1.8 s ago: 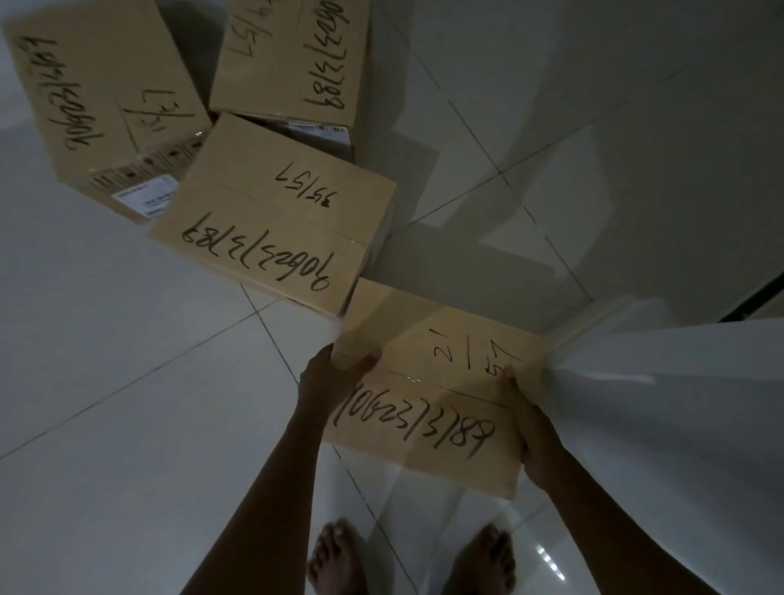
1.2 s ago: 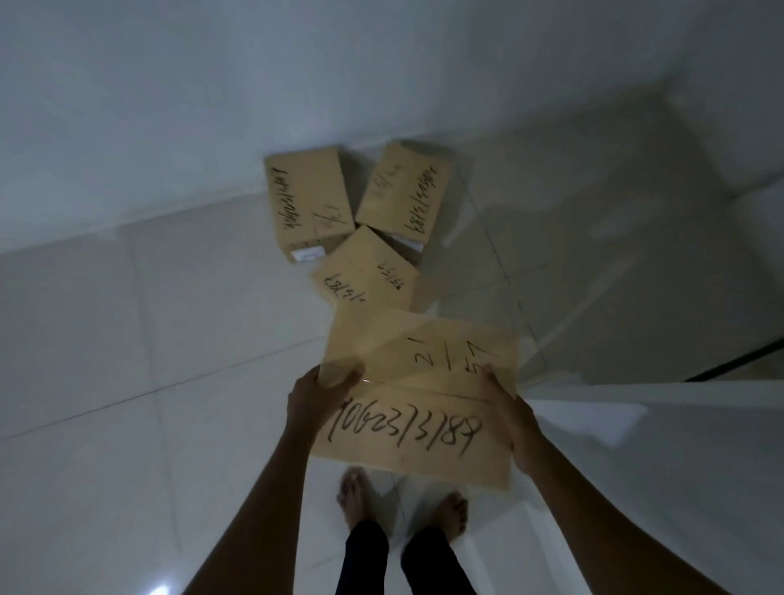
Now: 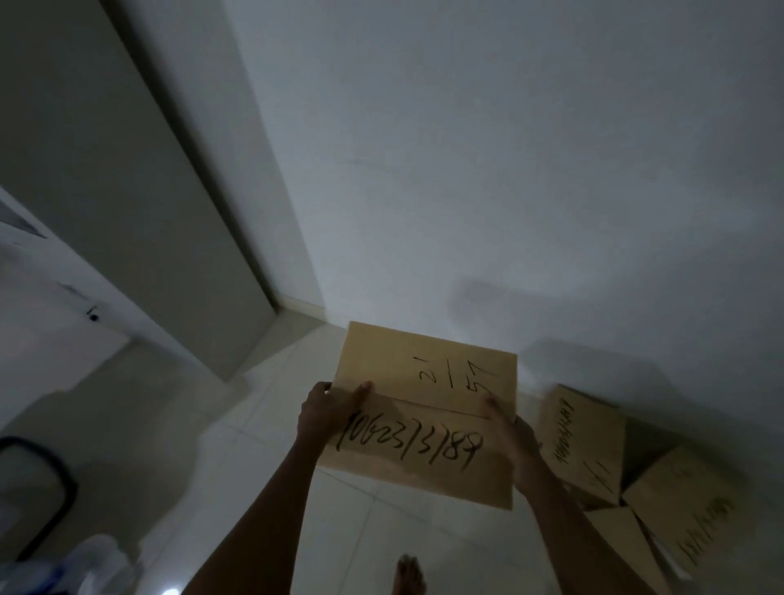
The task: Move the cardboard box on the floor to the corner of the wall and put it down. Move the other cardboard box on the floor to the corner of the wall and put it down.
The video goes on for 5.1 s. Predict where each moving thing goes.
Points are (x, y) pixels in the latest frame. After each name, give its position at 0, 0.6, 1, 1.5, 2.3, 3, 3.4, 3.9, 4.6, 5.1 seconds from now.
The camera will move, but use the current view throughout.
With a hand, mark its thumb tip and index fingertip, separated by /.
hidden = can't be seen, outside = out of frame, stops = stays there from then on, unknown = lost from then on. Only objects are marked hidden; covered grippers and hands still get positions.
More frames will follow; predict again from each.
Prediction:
cardboard box marked 21/57: (423, 411) (326, 325) (294, 323) (295, 330) (294, 328) (285, 323) stops
cardboard box marked 35/57: (627, 548) (627, 548) (627, 548) (627, 548) (627, 548) (627, 548) (627, 548) (627, 548) (627, 548) (606, 571)
left hand: (372, 378)/(338, 387) (280, 285)/(263, 297) (256, 291)/(251, 296) (270, 314)/(261, 313) (270, 312)/(263, 305) (306, 295)/(301, 285) (410, 312)/(404, 299) (598, 407)/(587, 386) (646, 513)/(642, 502) (615, 531)/(594, 512)
right hand: (481, 391)/(485, 418) (360, 303)/(364, 323) (317, 303)/(324, 330) (307, 315)/(315, 326) (310, 321)/(318, 329) (351, 303)/(370, 309) (474, 334)/(499, 347) (678, 473)/(693, 503) outside outside

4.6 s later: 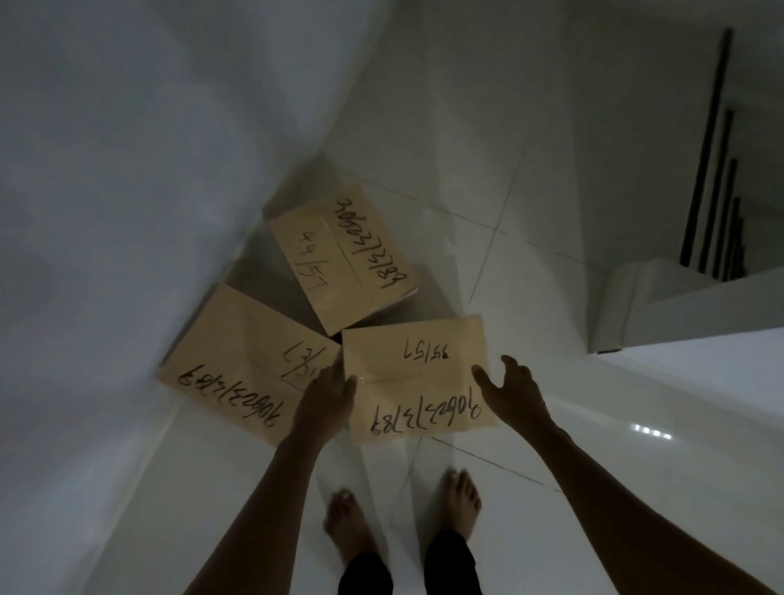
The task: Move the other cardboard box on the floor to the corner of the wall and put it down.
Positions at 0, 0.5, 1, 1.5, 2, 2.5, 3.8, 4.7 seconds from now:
cardboard box marked 35/57: (419, 377) (419, 381) (436, 375) outside hidden hidden outside outside
left hand: (354, 372)/(341, 357) (378, 364)/(357, 376) (379, 362)/(363, 365) unknown
right hand: (475, 366)/(505, 357) (453, 353)/(469, 361) (480, 342)/(500, 345) outside/(294, 503) unknown

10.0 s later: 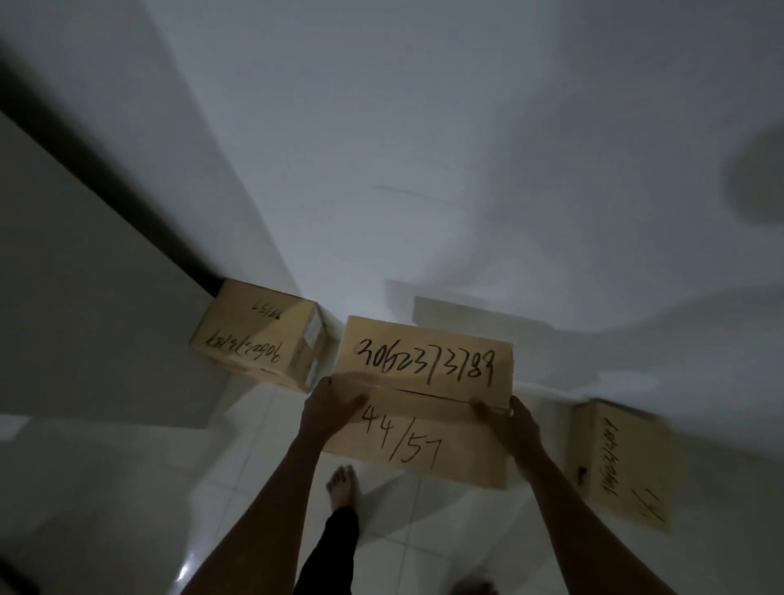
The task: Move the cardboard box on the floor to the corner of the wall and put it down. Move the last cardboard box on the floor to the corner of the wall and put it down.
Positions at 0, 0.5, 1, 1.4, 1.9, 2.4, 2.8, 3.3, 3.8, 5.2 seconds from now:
cardboard box marked 44/57: (421, 399) (376, 381) (370, 375) (356, 371) (345, 366) stops
cardboard box marked 12/57: (625, 464) (625, 464) (625, 464) (625, 464) (625, 464) (625, 464) (625, 464) (608, 461) (613, 477) (433, 395)
left hand: (371, 394)/(340, 381) (341, 378)/(321, 366) (348, 385)/(328, 357) (330, 385)/(324, 357) (329, 379)/(317, 357) (448, 396)/(438, 371) (618, 449)/(600, 420) (630, 442)/(620, 420) (614, 466)/(597, 430) (412, 385)/(381, 375)
right hand: (470, 400)/(487, 399) (402, 379)/(416, 380) (392, 379)/(406, 377) (379, 374)/(393, 371) (387, 369)/(410, 372) (532, 427)/(558, 437) (660, 500)/(675, 516) (631, 500)/(634, 526) (673, 517)/(665, 524) (473, 399)/(481, 400)

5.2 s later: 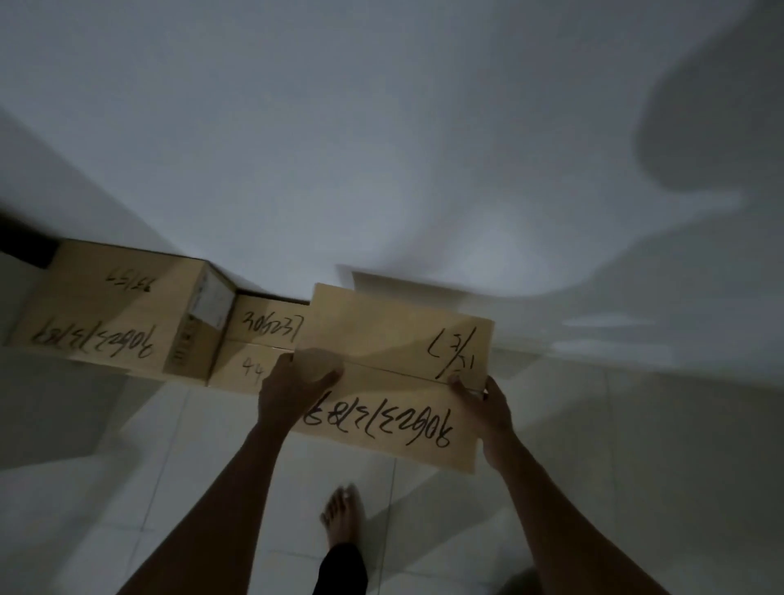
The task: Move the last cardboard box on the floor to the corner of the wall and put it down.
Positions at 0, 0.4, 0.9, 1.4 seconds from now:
cardboard box marked 12/57: (392, 375) (312, 355) (297, 345) (292, 339)
left hand: (345, 369)/(299, 358) (251, 360)/(232, 336) (234, 343)/(195, 315) (228, 352)/(199, 317)
right hand: (447, 378)/(461, 377) (339, 341)/(359, 340) (319, 334)/(338, 331) (315, 327)/(337, 325)

